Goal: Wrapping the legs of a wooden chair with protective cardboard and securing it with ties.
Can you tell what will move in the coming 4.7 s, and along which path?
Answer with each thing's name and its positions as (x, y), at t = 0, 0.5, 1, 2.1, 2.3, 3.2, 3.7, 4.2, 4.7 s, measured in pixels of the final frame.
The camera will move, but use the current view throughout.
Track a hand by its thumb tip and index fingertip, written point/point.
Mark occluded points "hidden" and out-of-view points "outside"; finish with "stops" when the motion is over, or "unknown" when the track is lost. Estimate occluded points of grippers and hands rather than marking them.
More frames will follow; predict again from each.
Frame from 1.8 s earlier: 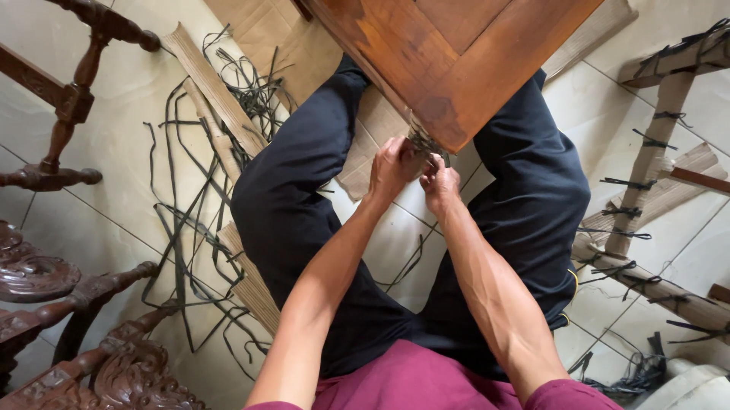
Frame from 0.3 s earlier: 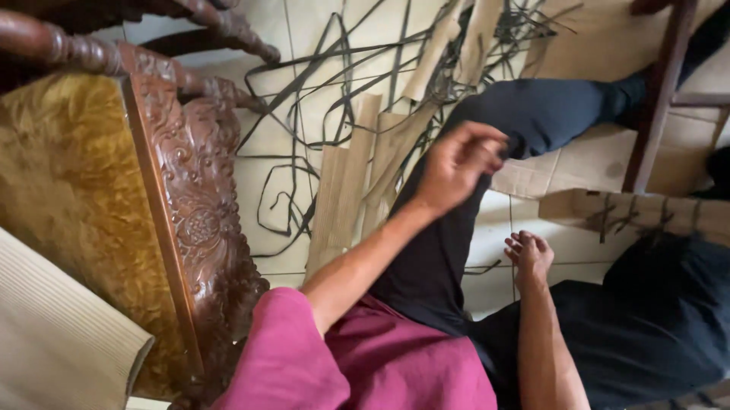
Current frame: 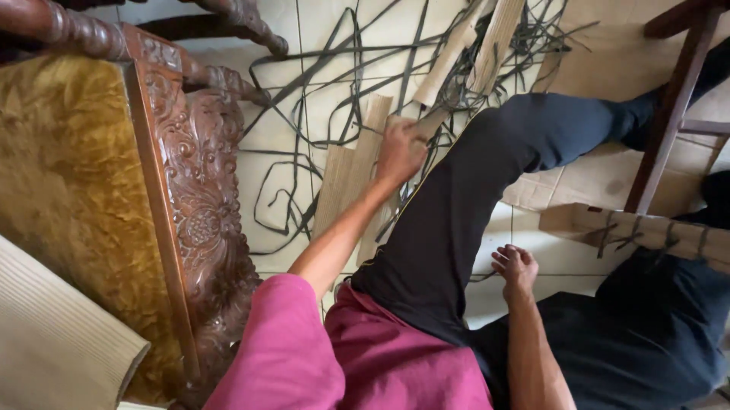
black plastic tie strip: hidden hidden (446, 110) (421, 117) (429, 112) (536, 246) (542, 270) hidden hidden
left hand: (424, 143)/(425, 135) (472, 123)/(473, 109) (446, 118)/(448, 104) (415, 122)/(414, 111) (425, 118)/(428, 110) (537, 246)/(537, 243) (529, 256)/(528, 254) (560, 225)/(555, 215) (571, 225)/(566, 215)
right hand: (512, 247)/(508, 246) (505, 248)/(501, 247) (503, 245)/(499, 245) (507, 242)/(504, 241) (506, 242)/(504, 240) (557, 257)/(549, 247) (609, 278)/(604, 275) (601, 252)/(601, 246) (624, 257)/(623, 248)

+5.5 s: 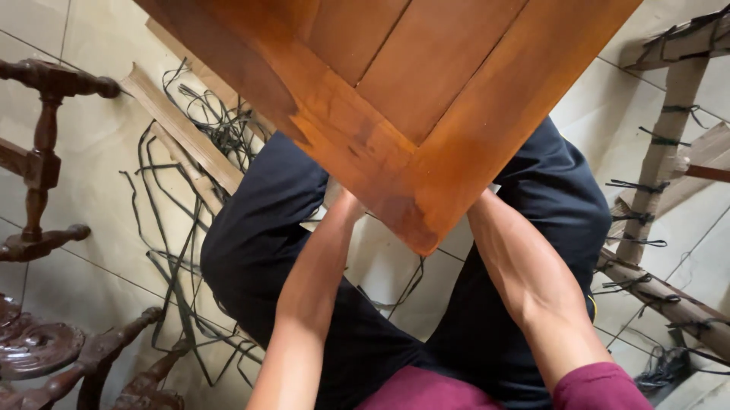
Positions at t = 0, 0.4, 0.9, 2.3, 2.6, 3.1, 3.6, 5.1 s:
black plastic tie strip: hidden hidden (408, 164) (385, 183) (386, 182) (377, 181) (380, 184) (395, 167)
left hand: (365, 158)/(362, 155) (364, 162)/(362, 159) (366, 170)/(366, 168) (379, 197)/(380, 194) (383, 196)/(384, 192) (369, 183)/(368, 179) (374, 187)/(372, 183) (395, 162)/(389, 163)
right hand: (435, 129)/(431, 122) (427, 133)/(424, 129) (410, 174)/(408, 176) (389, 182)/(387, 178) (391, 183)/(389, 182) (384, 186)/(381, 180) (383, 183)/(383, 180) (392, 168)/(396, 168)

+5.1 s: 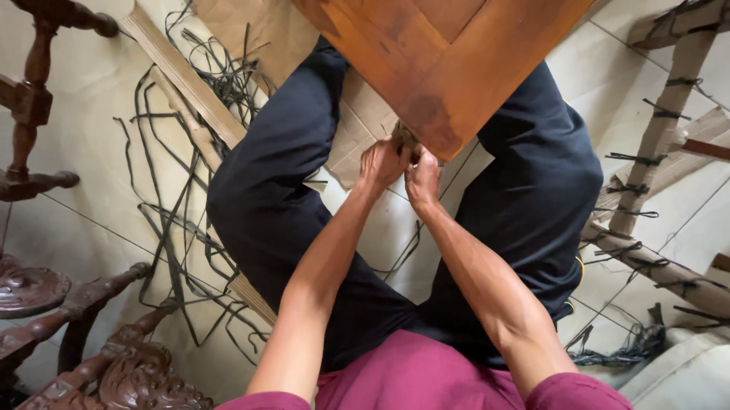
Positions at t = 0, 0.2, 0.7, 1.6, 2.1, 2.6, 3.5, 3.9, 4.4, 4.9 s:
left hand: (408, 145)/(402, 146) (408, 142)/(404, 146) (386, 123)/(386, 126) (386, 126)/(383, 118) (410, 136)/(404, 139) (414, 143)/(400, 146) (406, 141)/(401, 148) (417, 143)/(408, 143) (412, 152)/(411, 146) (412, 152)/(411, 142)
right hand: (405, 151)/(409, 151) (410, 150)/(414, 151) (438, 149)/(439, 149) (410, 155)/(421, 142) (414, 150)/(424, 138) (409, 152)/(412, 154) (409, 147)/(417, 142) (413, 148)/(423, 138) (415, 147)/(412, 149) (441, 147)/(437, 131)

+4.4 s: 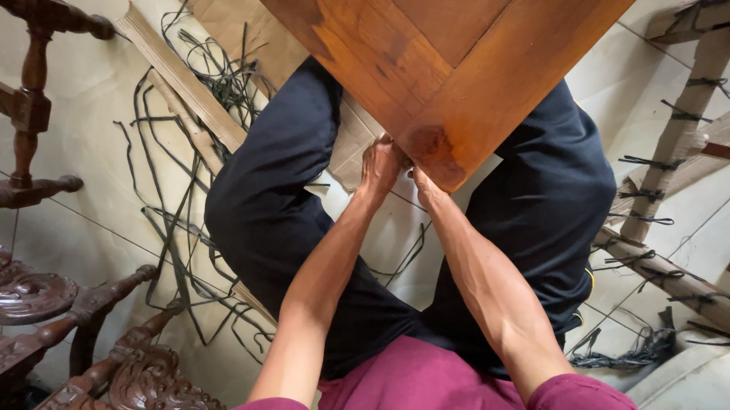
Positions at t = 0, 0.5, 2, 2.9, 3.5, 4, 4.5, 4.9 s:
black plastic tie strip: hidden hidden (396, 154) (406, 96) stops
left hand: (407, 155)/(405, 148) (406, 155)/(405, 144) (379, 149)/(376, 145) (403, 178)/(400, 177) stops
right hand: (410, 148)/(408, 149) (437, 148)/(433, 131) (416, 135)/(421, 129) (387, 147)/(385, 147) stops

